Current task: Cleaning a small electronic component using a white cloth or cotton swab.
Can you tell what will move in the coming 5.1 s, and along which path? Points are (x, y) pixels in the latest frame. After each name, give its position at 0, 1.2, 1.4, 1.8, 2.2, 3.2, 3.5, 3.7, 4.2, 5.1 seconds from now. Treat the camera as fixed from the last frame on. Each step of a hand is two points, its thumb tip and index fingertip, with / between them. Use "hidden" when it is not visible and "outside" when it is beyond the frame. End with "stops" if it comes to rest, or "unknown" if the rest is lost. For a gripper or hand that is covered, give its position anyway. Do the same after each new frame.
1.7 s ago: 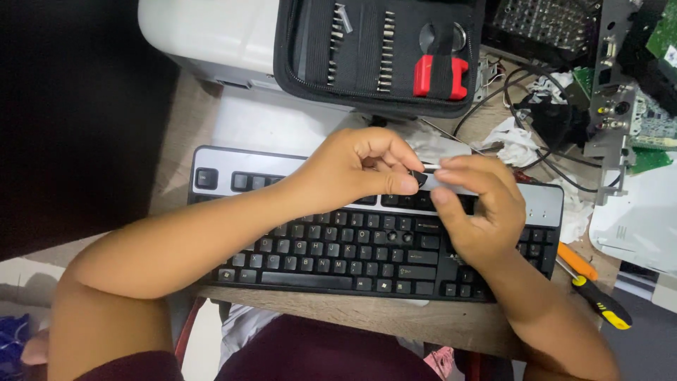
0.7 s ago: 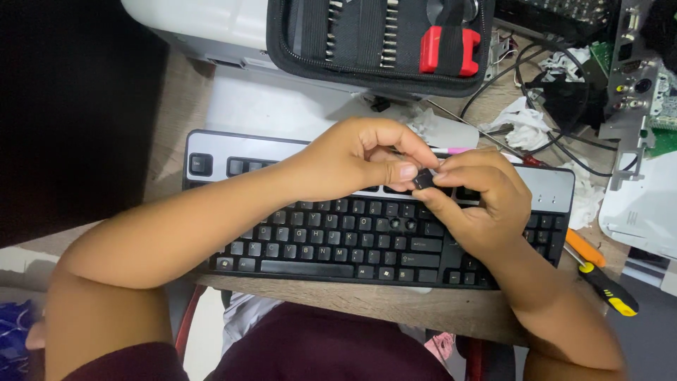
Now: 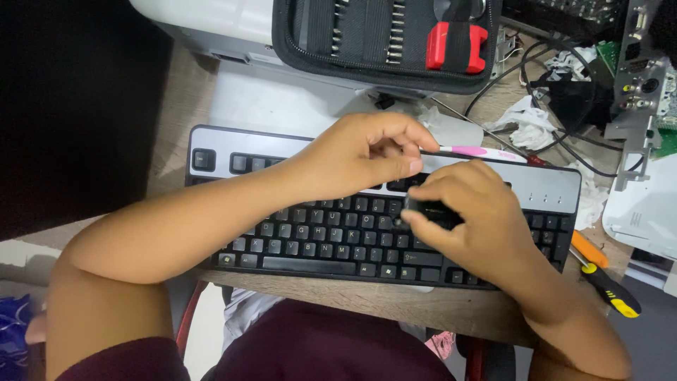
black keycap: (411, 204) (402, 224) stops
black keycap: (384, 101) (384, 101) (384, 101) (384, 101) (384, 101) (380, 106) (379, 107) (378, 108) (408, 118) (418, 118)
pink and white toothbrush: (474, 151) (474, 151) (474, 151) (474, 151) (474, 151) (474, 151) (474, 151) (474, 151) (439, 148) (478, 138)
left hand: (415, 171)/(432, 153) (416, 172)/(431, 159) (415, 173)/(428, 160) (415, 174)/(428, 160) (415, 174)/(427, 161) (368, 130)/(393, 98) (372, 128)/(383, 115) (373, 130)/(383, 120) (399, 116)/(424, 107) (413, 107)/(427, 98)
right hand: (411, 217)/(417, 198) (406, 233)/(406, 211) (406, 232)/(406, 214) (405, 231)/(407, 216) (410, 243)/(403, 223) (441, 161)/(436, 164) (443, 154)/(442, 154) (424, 159)/(424, 139) (425, 155)/(425, 133) (455, 139)/(463, 124)

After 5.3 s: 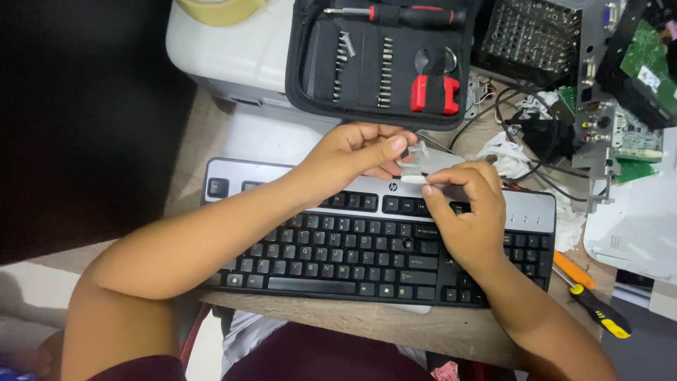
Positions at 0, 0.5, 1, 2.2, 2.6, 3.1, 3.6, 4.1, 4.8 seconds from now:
black keycap: (404, 153) hidden hidden (410, 172) (415, 180) (412, 187) (408, 192) (408, 196) (404, 199)
small crumpled white tissue: (417, 153) (417, 153) (414, 154) (448, 193) (450, 191) (433, 196) (429, 206) (434, 206) (424, 213)
pink and white toothbrush: (439, 181) (478, 172) (452, 169) stops
left hand: (400, 143)/(412, 136) (405, 154)/(412, 143) (404, 167)/(410, 160) (411, 193)/(420, 164) (411, 201)/(424, 170) (409, 206)/(425, 175) (407, 212)/(411, 179) (404, 211)/(405, 187) (398, 212)/(398, 191)
right hand: (426, 187)/(430, 179) (400, 199)/(406, 165) (404, 207)/(400, 186) (431, 197)/(451, 191) (448, 190)/(438, 177) (426, 200)/(440, 188) (408, 210)/(425, 196) (416, 205)/(428, 197) (412, 211)/(416, 208)

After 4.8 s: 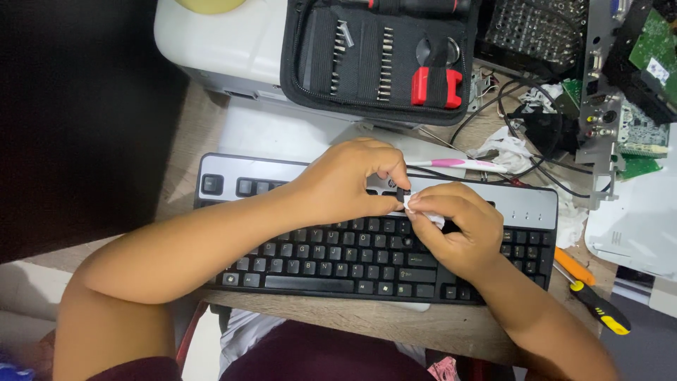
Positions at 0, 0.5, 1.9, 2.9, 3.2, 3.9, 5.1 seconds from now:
black keycap: (403, 195) (404, 192) (411, 191) (411, 194) (413, 191) (409, 193) (414, 183)
small crumpled white tissue: (423, 211) (423, 207) (438, 199) (437, 204) (436, 204) (433, 209) (424, 192)
left hand: (396, 208)/(397, 187) (400, 209)/(404, 187) (401, 202)/(408, 188) (402, 204)/(411, 185) (405, 202)/(410, 184) (403, 209)/(402, 185) (403, 192)/(417, 178)
right hand: (411, 207)/(415, 204) (413, 200)/(415, 196) (423, 194)/(428, 189) (417, 197)/(425, 185) (418, 200)/(427, 186) (415, 202)/(428, 190) (435, 196)/(434, 189)

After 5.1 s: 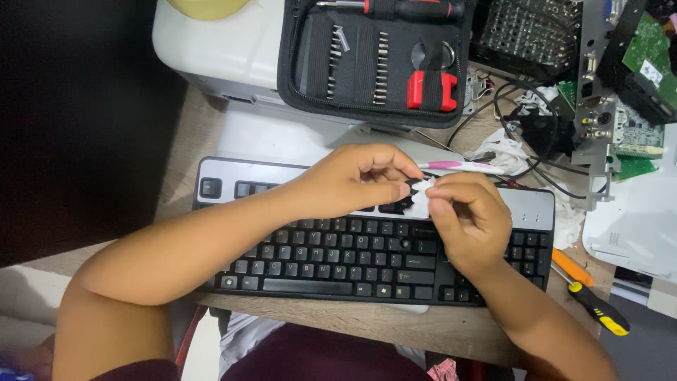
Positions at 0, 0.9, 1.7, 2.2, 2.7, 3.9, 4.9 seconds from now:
black keycap: (411, 185) (409, 198) stops
small crumpled white tissue: (422, 194) (435, 206) (433, 207) (432, 208) (435, 204) (437, 199) (441, 204)
left hand: (401, 193)/(415, 180) (404, 215)/(409, 190) (406, 218)/(404, 192) (407, 212)/(403, 190) (407, 212)/(411, 192) (408, 210)/(416, 189) (406, 210)/(409, 194)
right hand: (433, 198)/(432, 191) (421, 201)/(426, 195) (417, 209)/(436, 198) (415, 210)/(436, 203) (419, 205)/(429, 191) (435, 196)/(449, 192) (427, 206)/(438, 190)

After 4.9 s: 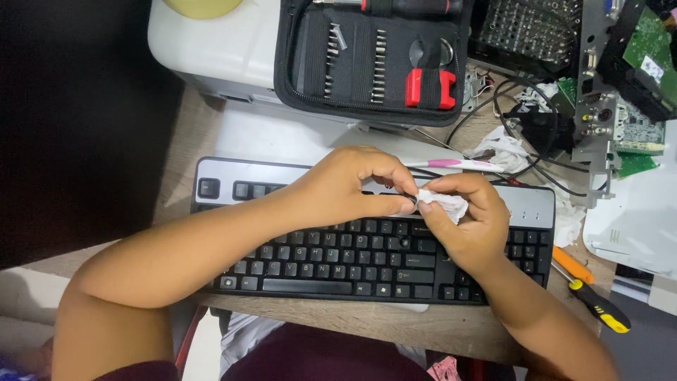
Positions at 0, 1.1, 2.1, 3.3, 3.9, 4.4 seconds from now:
small crumpled white tissue: (442, 202) (434, 201) (437, 199) (434, 205) (422, 206) (430, 196)
left hand: (407, 209)/(409, 193) (404, 210)/(418, 187) (410, 203)/(426, 182) (413, 200)/(417, 186) (409, 202)/(408, 190) (407, 210)/(416, 177)
right hand: (428, 205)/(439, 188) (419, 206)/(435, 188) (428, 200)/(436, 189) (423, 203)/(428, 194) (415, 207)/(422, 208) (419, 205)/(433, 181)

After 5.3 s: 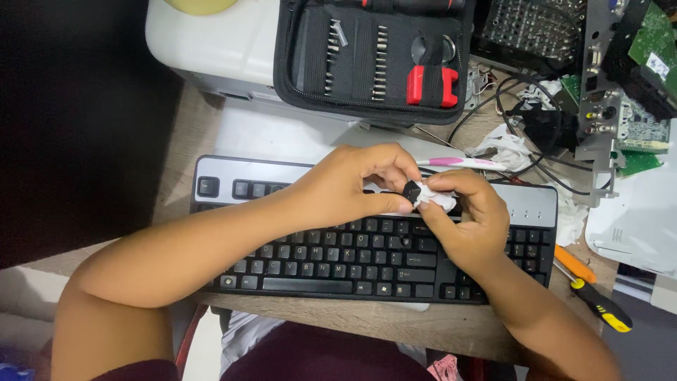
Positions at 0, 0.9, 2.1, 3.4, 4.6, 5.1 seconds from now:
small crumpled white tissue: (435, 197) (432, 195) (414, 211) (413, 208) (413, 215) (413, 205)
right hand: (423, 199)/(435, 185) (420, 199)/(432, 173) (428, 194)/(434, 186) (414, 203)/(421, 200) (423, 203)/(420, 214) (414, 196)/(427, 190)

